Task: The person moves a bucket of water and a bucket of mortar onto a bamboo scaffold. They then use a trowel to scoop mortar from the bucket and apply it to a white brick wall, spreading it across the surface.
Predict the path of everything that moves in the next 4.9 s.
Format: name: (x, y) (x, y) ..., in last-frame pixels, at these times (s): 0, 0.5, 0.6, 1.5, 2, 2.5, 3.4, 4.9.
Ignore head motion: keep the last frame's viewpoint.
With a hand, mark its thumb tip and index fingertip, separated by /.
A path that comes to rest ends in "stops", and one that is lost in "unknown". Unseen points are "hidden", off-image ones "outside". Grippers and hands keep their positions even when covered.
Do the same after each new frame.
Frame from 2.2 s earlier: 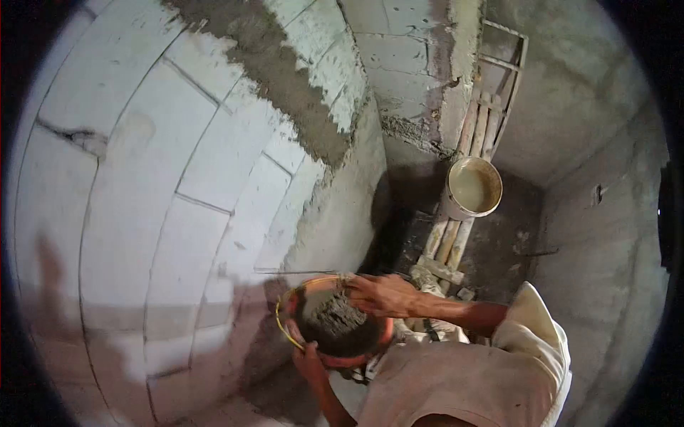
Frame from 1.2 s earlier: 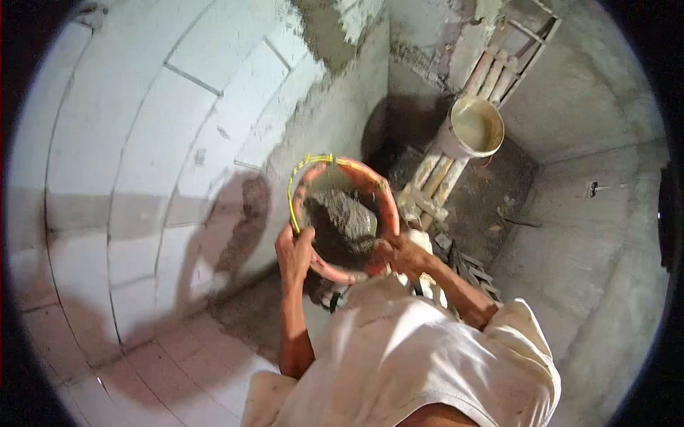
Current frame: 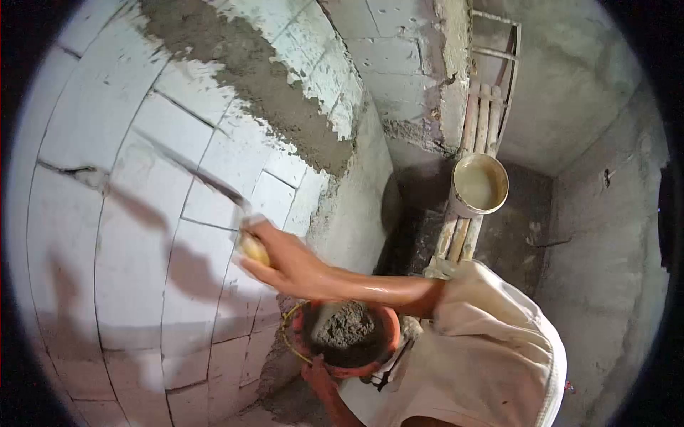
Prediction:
orange mortar bucket with yellow handle: (344, 335) (358, 344) (363, 345) (354, 321) (342, 342) (349, 350) (367, 335) (359, 356)
steel trowel with wooden handle: (231, 196) (381, 339) (375, 345) (474, 190) (163, 123) (382, 325) (386, 346) (381, 332)
left hand: (316, 354)/(314, 356) (334, 354)/(330, 350) (335, 349)/(328, 343) (326, 339)/(322, 338) (318, 358)/(314, 358) (325, 363)/(316, 354) (334, 346)/(332, 346) (338, 365)/(332, 363)
right hand: (251, 258)/(253, 233) (397, 351)/(390, 343) (399, 358)/(384, 350) (450, 226)/(449, 216) (165, 187)/(176, 167) (402, 343)/(407, 335) (403, 347)/(400, 351) (393, 348)/(399, 338)

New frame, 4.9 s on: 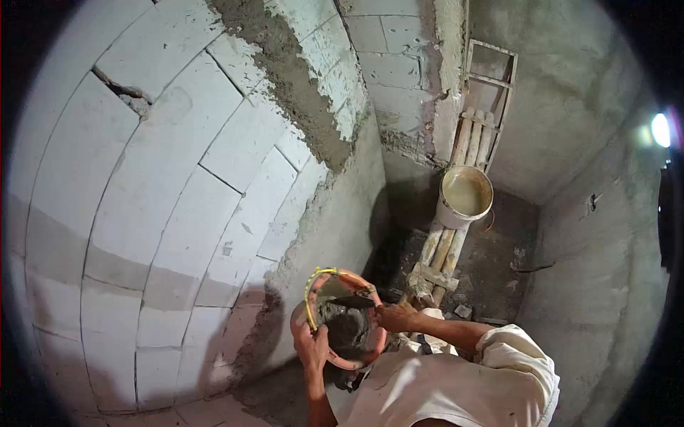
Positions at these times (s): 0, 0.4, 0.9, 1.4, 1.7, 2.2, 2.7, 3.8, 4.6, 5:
orange mortar bucket with yellow handle: (344, 319) (351, 326) (335, 311) (320, 309) (322, 324) (337, 317) (348, 329) (316, 322) (336, 317) (342, 324)
steel trowel with wooden handle: (366, 304) (356, 342) (368, 287) (376, 77) (183, 70) (361, 303) (353, 347) (218, 55) (352, 313) (348, 341)
left hand: (322, 326)/(316, 325) (321, 327)/(317, 326) (305, 323)/(303, 325) (299, 325)/(295, 327) (296, 330)/(292, 333) (310, 322)/(305, 324) (316, 327)/(313, 327) (293, 338)/(291, 339) (309, 321)/(302, 315) (309, 323)/(306, 322)
right hand: (377, 321)/(383, 313) (373, 356)/(371, 353) (389, 291)/(375, 298) (336, 94)/(348, 92) (174, 126)/(187, 111) (385, 319)/(381, 309) (365, 350)/(360, 353) (202, 89)/(215, 83) (371, 335)/(368, 329) (372, 354)/(359, 351)

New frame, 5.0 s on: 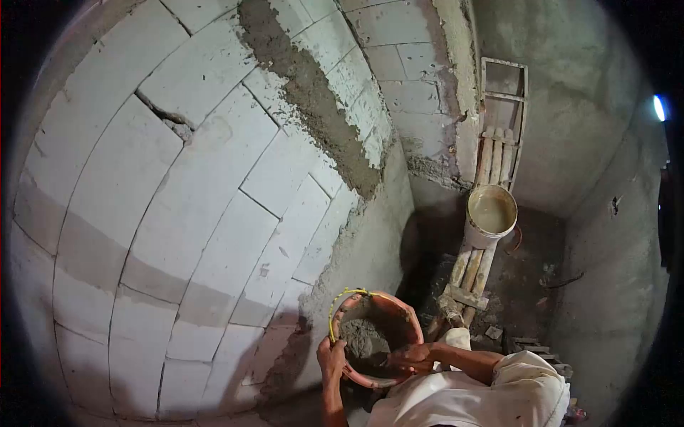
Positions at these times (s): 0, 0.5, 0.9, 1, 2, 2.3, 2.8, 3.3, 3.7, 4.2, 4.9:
orange mortar bucket with yellow handle: (376, 338) (359, 323) (346, 319) (343, 322) (336, 334) (334, 326) (338, 326) (356, 319) (375, 309) (381, 305) (382, 309)
steel trowel with wooden handle: (382, 355) (390, 292) (490, 73) (447, 56) (349, 314) (359, 324) (367, 309) (393, 307) (411, 324) (443, 311) (440, 306)
left hand: (344, 338)/(341, 337) (331, 330)/(326, 328) (321, 335)/(318, 336) (320, 338)/(316, 339) (308, 341)/(307, 339) (305, 334)/(305, 336) (309, 334)/(308, 334) (327, 324)/(325, 329) (345, 315)/(343, 315) (347, 309)/(343, 310) (346, 310)/(345, 308)
right hand: (405, 368)/(392, 365) (414, 298)/(402, 307) (449, 97)/(457, 88) (392, 74)/(404, 71) (369, 331)/(366, 317) (372, 332)/(374, 323) (384, 323)/(387, 312) (409, 323)/(414, 321) (426, 324)/(426, 334) (471, 314)/(459, 325) (448, 330)/(454, 324)

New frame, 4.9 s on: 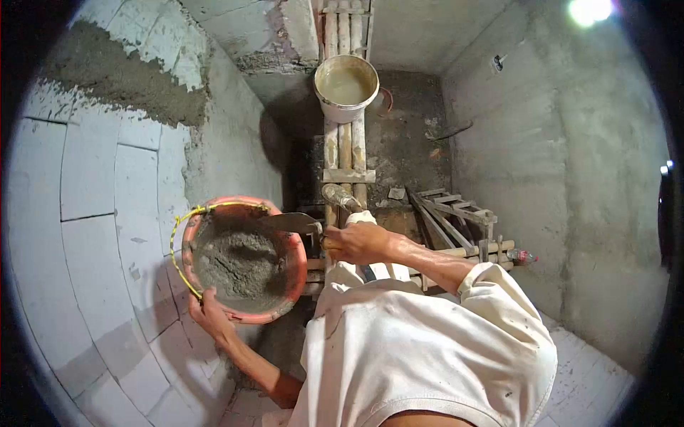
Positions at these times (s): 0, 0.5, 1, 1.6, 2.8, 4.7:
orange mortar bucket with yellow handle: (244, 259) (251, 247) (261, 243) (237, 293) (220, 296) (253, 319)
steel trowel with wooden handle: (307, 226) (288, 253) (296, 244) outside (245, 264) hidden
left hand: (208, 286)/(207, 282) (227, 266)/(224, 272) (225, 266)/(224, 265) (223, 320)/(224, 320) (212, 319)/(206, 318) (243, 371)/(236, 365)
right hand: (330, 252)/(335, 238) (303, 267)/(302, 260) (317, 257)/(323, 257) outside (278, 274)/(264, 266) unknown

